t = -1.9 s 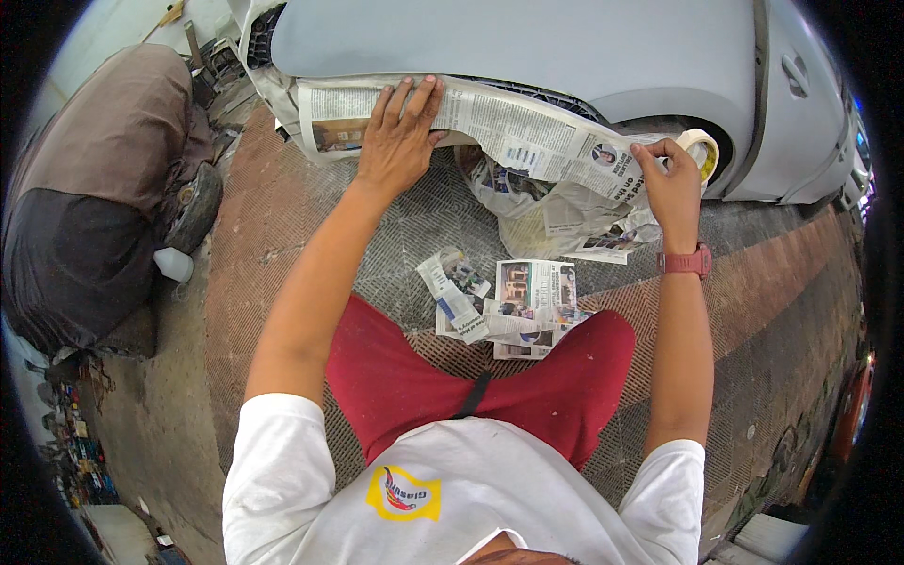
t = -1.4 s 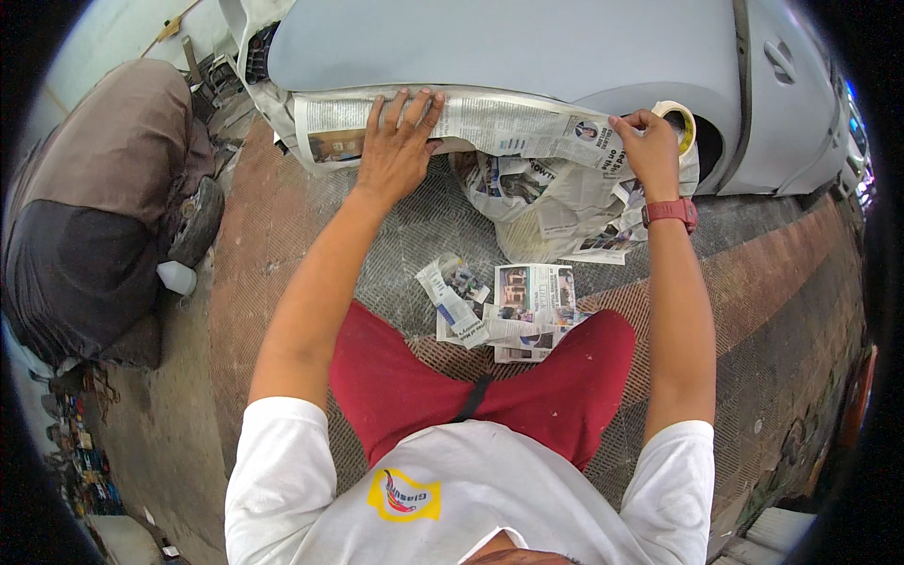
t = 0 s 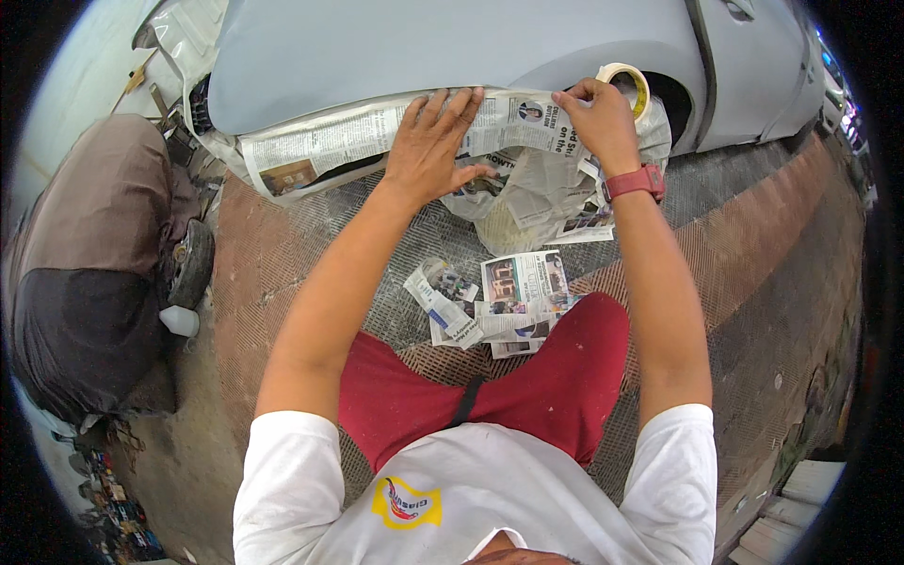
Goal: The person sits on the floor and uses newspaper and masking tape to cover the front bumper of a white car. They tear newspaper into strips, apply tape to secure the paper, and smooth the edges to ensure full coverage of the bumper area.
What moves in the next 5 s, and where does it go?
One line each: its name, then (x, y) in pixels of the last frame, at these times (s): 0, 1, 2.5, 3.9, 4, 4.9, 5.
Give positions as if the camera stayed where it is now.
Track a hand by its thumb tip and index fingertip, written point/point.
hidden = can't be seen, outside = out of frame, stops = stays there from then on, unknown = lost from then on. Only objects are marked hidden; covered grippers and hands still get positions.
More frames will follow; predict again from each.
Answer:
roll of masking tape: (623, 92) (611, 109) (594, 130) (597, 124) (596, 128) (566, 129) (565, 136)
left hand: (494, 175)/(482, 92) (501, 161)/(497, 95) (500, 159)/(504, 100) (494, 155)/(510, 98) stops
right hand: (557, 97)/(572, 102) (550, 102)/(557, 107) (537, 116)/(546, 125) (542, 106)/(548, 114) (542, 110)/(548, 119) (521, 104)/(528, 110) (529, 100)/(538, 106)

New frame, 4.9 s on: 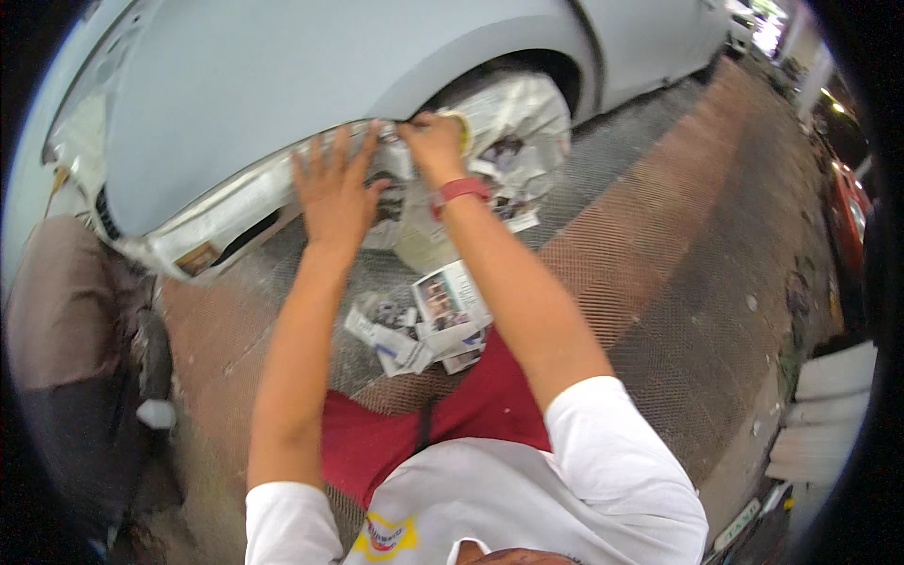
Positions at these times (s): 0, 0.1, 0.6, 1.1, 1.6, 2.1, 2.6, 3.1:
roll of masking tape: (449, 134) (450, 142) (422, 145) (409, 142) (412, 136) (411, 131) (409, 131) (420, 136)
right hand: (397, 124)/(407, 127) (404, 117)/(416, 120) (383, 132)/(379, 136) (377, 127)/(386, 114) (388, 133)/(409, 113) (390, 126)/(408, 109) (382, 124)/(408, 110) (381, 134)/(412, 108)

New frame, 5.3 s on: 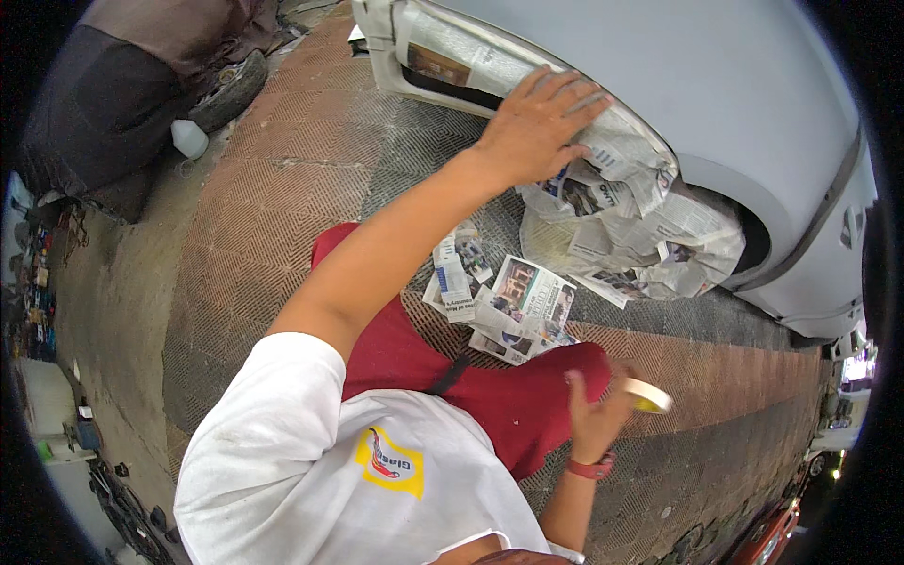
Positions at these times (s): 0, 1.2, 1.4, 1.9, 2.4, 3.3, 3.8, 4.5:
long folded newspaper strip: (554, 99) (519, 77) (516, 76) (520, 79) (535, 79) (549, 89) (558, 91) (571, 83)
roll of masking tape: (647, 395) (596, 411) (596, 410) (597, 412) (597, 413) (595, 413) (502, 156) (524, 119)
left hand: (588, 150)/(611, 101) outside (410, 30)/(402, 24) (429, 30)/(423, 35) (437, 31)/(423, 15) (430, 18)/(420, 21) (429, 21)/(416, 21) (432, 23)/(430, 22)
right hand: (583, 379)/(613, 372) (556, 391)/(561, 386) (556, 390)/(560, 385) (558, 393)/(563, 387) (558, 393)/(562, 389) (556, 387)/(561, 383) (526, 97)/(514, 103) (564, 86)/(559, 75)

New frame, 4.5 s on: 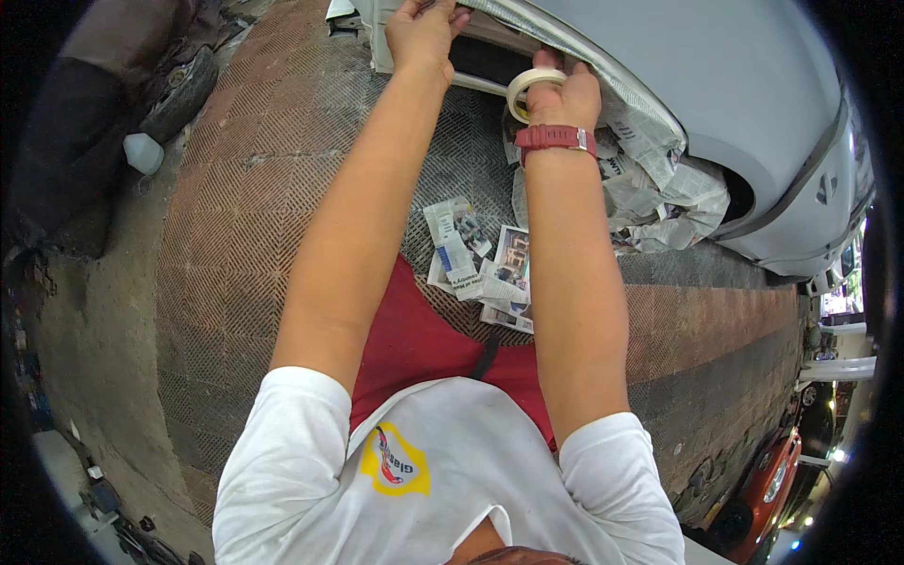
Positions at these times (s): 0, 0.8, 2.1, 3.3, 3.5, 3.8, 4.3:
long folded newspaper strip: (590, 64) (566, 55) (574, 56) stops
roll of masking tape: (537, 96) (514, 132) (519, 108) (472, 39) (454, 39) (495, 65) (472, 84)
left hand: outside outside outside (452, 28)/(448, 22) outside/(438, 0) outside outside
right hand: (580, 65)/(570, 53) (523, 78)/(517, 81) (531, 61)/(533, 65) (451, 58)/(471, 11) (443, 63)/(456, 29) (480, 48)/(484, 59) (487, 37)/(487, 52)

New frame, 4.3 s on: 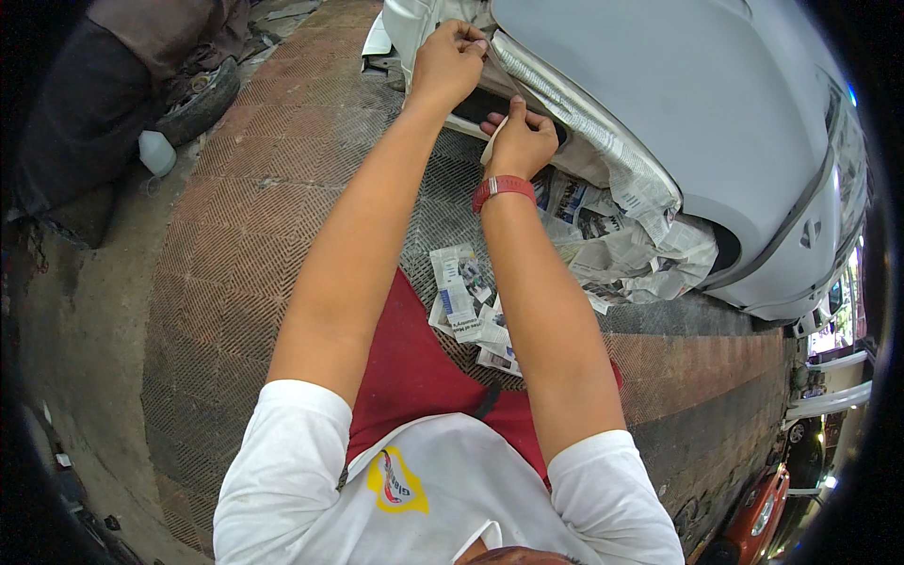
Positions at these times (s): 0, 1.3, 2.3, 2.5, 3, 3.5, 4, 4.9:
roll of masking tape: (499, 140) (542, 168) hidden hidden hidden hidden hidden hidden
left hand: (481, 45)/(478, 39) (458, 33)/(477, 38) (524, 61)/(536, 83) (525, 62)/(538, 83) (539, 69)/(545, 88) (500, 67)/(513, 83) (522, 73)/(531, 76) (539, 90)/(537, 91)
right hand: (517, 98)/(515, 112) (525, 168)/(544, 147) (590, 128)/(589, 137) (591, 129)/(589, 141) (589, 136)/(590, 146) (585, 140)/(584, 149) (568, 147)/(561, 154) (598, 137)/(599, 145)

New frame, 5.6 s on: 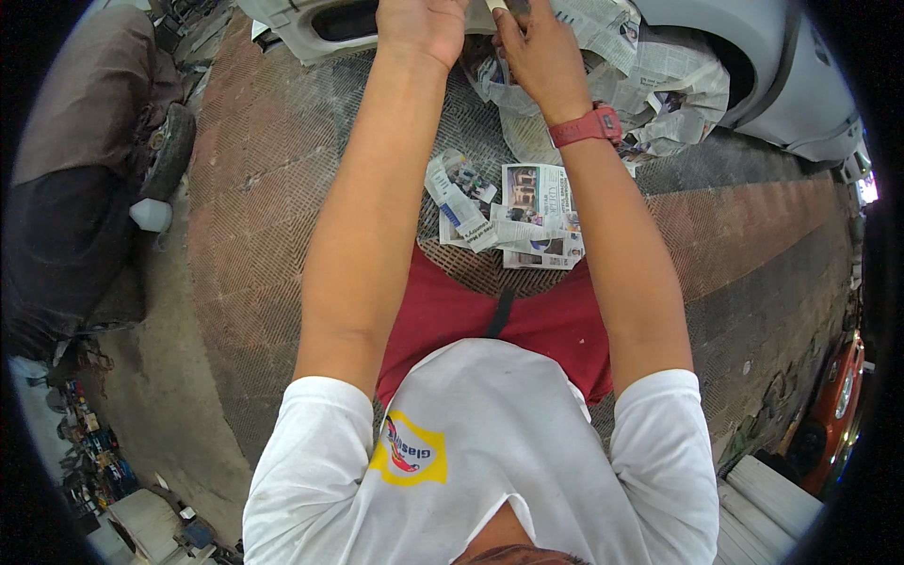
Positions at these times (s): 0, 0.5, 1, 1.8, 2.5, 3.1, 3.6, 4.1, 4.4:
roll of masking tape: (506, 6) hidden hidden (513, 62) (577, 230) (579, 223) (575, 221) (557, 215) (623, 120)
left hand: outside outside outside outside outside outside/(457, 2) unknown
right hand: (506, 13)/outside outside/(519, 7) outside (539, 22)/(532, 32) (571, 217)/(566, 218) (577, 216)/(575, 209) (569, 215)/(572, 204) (556, 209)/(554, 193) (608, 122)/(629, 98)

